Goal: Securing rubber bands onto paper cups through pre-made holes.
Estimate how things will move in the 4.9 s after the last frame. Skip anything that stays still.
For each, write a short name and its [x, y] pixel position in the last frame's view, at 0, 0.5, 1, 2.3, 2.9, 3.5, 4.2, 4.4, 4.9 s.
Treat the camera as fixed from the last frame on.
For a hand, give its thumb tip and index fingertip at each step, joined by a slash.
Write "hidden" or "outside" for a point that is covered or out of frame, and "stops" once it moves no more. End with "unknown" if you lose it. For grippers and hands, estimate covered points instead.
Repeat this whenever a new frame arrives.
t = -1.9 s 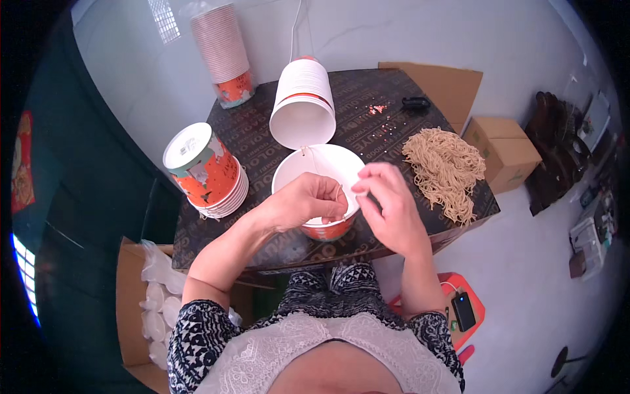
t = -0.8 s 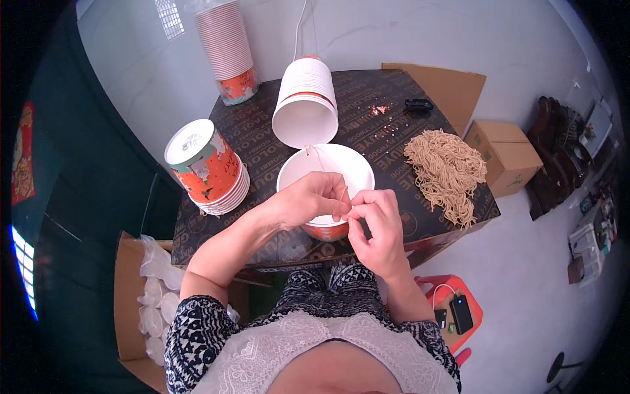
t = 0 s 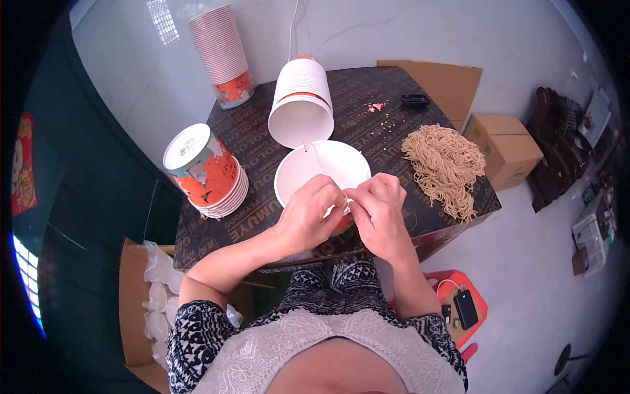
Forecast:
tan elastic string: [345, 199] [345, 203] [337, 204] [342, 201] [341, 211] [346, 208] [354, 205] [359, 204] [346, 193]
left hand: [339, 208]/[336, 205] [336, 211]/[335, 206] [333, 196]/[328, 196] [330, 216]/[331, 212] [331, 212]/[335, 209] [338, 223]/[342, 213] [326, 218]/[330, 218] [323, 220]/[328, 222] [323, 208]/[321, 202]
right hand: [354, 205]/[348, 195] [350, 210]/[354, 206] [354, 222]/[355, 222] [348, 206]/[352, 203] [349, 216]/[349, 212] [349, 214]/[350, 214] [366, 205]/[367, 204] [371, 203]/[372, 201] [357, 216]/[352, 205]

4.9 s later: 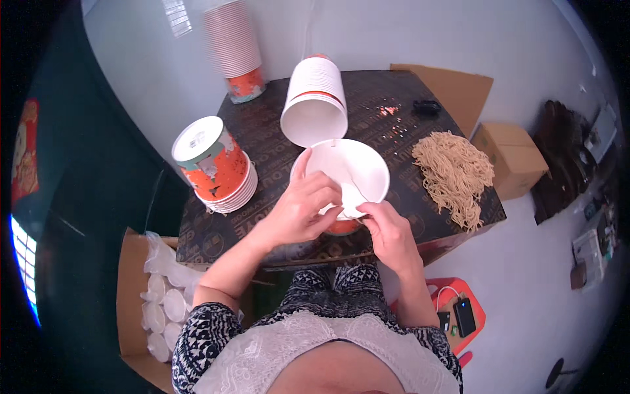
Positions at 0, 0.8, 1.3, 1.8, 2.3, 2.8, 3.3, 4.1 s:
orange and white paper cup: [340, 183] [279, 155] [140, 114] [133, 100] [189, 125] [207, 152] stops
tan elastic string: [358, 195] [325, 226] [181, 130] hidden hidden hidden hidden hidden
left hand: [334, 209]/[334, 203] [248, 213]/[218, 171] [161, 150]/[98, 120] [142, 134]/[115, 84] [201, 166]/[185, 103] [231, 181]/[223, 137] [283, 155]/[276, 150] [293, 131]/[287, 134]
right hand: [368, 218]/[363, 208] [350, 229]/[350, 211] [361, 213]/[357, 207] [356, 215]/[353, 213] [357, 217]/[352, 215] [354, 219]/[350, 217] [350, 219]/[349, 215] [352, 128]/[355, 130]

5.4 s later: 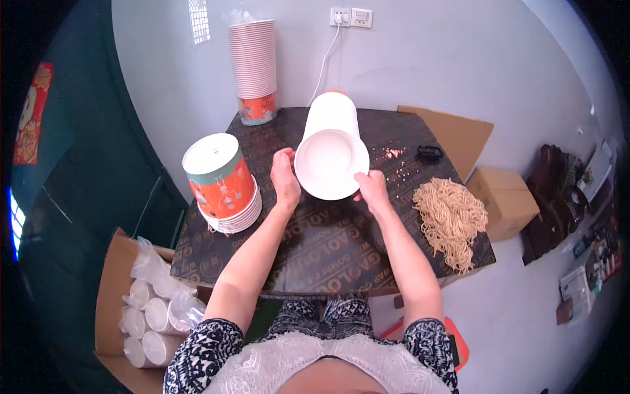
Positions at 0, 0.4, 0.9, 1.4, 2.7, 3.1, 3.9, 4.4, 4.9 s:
orange and white paper cup: [332, 164] [328, 190] [321, 215] [328, 216] stops
tan elastic string: hidden hidden hidden hidden [458, 154] [369, 263] [377, 266] [344, 286] [356, 263]
left hand: [281, 154]/[292, 150] [290, 178]/[295, 169] [278, 201]/[286, 190] [275, 239]/[273, 221] [297, 261]/[299, 253] [330, 262]/[343, 251] [332, 285]/[332, 286] [341, 287]/[341, 283] [326, 266]/[324, 264]
right hand: [358, 175]/[352, 180] [380, 184]/[365, 230] [355, 250]/[349, 261] [460, 224]/[460, 225] [466, 159]/[461, 166] [376, 244]/[377, 243] [395, 256]/[399, 258] [346, 284]/[341, 280] [357, 268]/[360, 271]

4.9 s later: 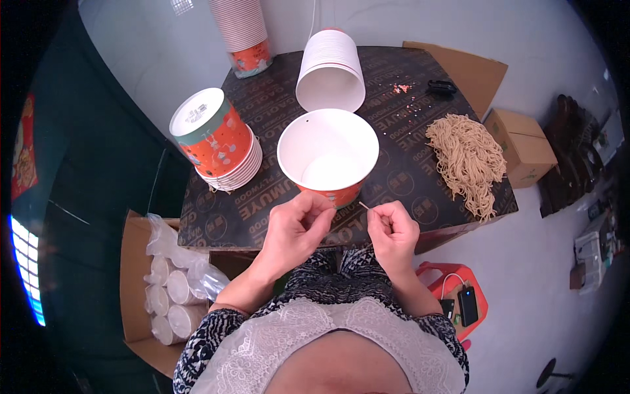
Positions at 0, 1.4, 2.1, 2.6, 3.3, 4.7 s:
orange and white paper cup: [328, 157] [329, 157] [328, 163] [341, 161] [337, 170] [336, 172]
tan elastic string: [366, 208] [358, 190] [367, 196] [390, 193] [395, 187] [381, 194]
left hand: [332, 214]/[329, 211] [347, 183]/[347, 180] [356, 186]/[342, 190] [378, 186]/[364, 187] [383, 188]/[371, 186] [373, 192]/[367, 189]
right hand: [368, 214]/[371, 217] [359, 190]/[364, 192] [361, 195]/[367, 198] [383, 190]/[390, 183] [384, 186]/[388, 190] [381, 191]/[382, 188]

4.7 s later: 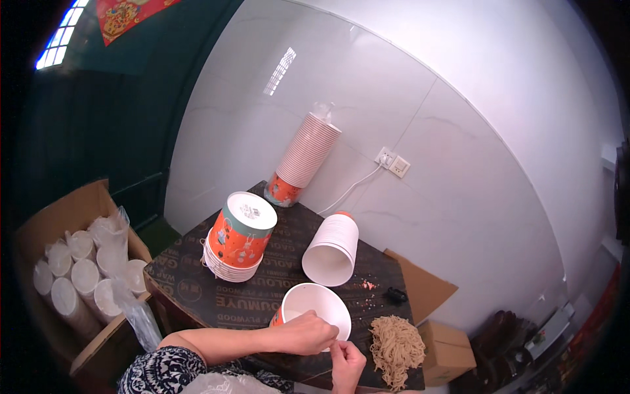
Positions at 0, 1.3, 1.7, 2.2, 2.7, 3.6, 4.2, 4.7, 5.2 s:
orange and white paper cup: [312, 318] [313, 312] [305, 304] stops
tan elastic string: [333, 346] [330, 348] [326, 366] [334, 355] [329, 357] [326, 359] stops
left hand: [330, 342]/[325, 339] [331, 340]/[325, 338] [329, 324]/[325, 328] [331, 326]/[325, 326] [328, 325]/[326, 325] [326, 324]/[324, 322] [323, 325]/[322, 322] [321, 317]/[320, 314] [323, 319]/[322, 316]
right hand: [333, 344]/[333, 343] [327, 343]/[328, 344] [324, 334]/[323, 337] [338, 317]/[337, 319] [333, 327]/[336, 321] [333, 324]/[335, 323] [330, 323]/[331, 319] [328, 321]/[330, 316] [326, 323]/[324, 321]

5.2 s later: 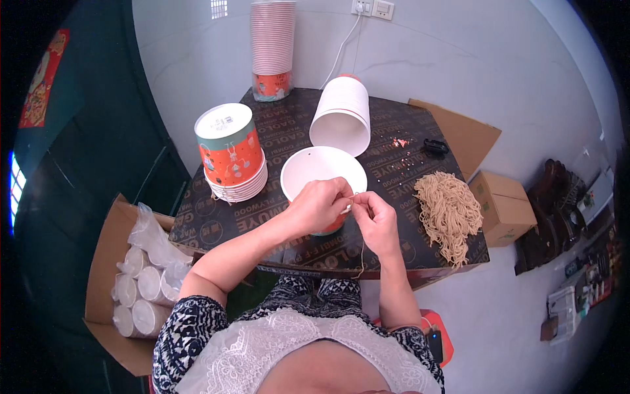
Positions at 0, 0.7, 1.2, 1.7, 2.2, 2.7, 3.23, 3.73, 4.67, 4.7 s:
tan elastic string: [362, 249] [360, 228] [356, 209] [355, 204] [351, 205] [352, 213] [353, 218] stops
right hand: [353, 205]/[351, 203] [365, 208]/[364, 202] [358, 207]/[359, 203] [358, 206]/[357, 201] [352, 222]/[353, 219] [362, 213]/[363, 214] [358, 203]/[355, 206] [359, 204]/[355, 208] [358, 211]/[353, 213] [357, 212]/[352, 213]

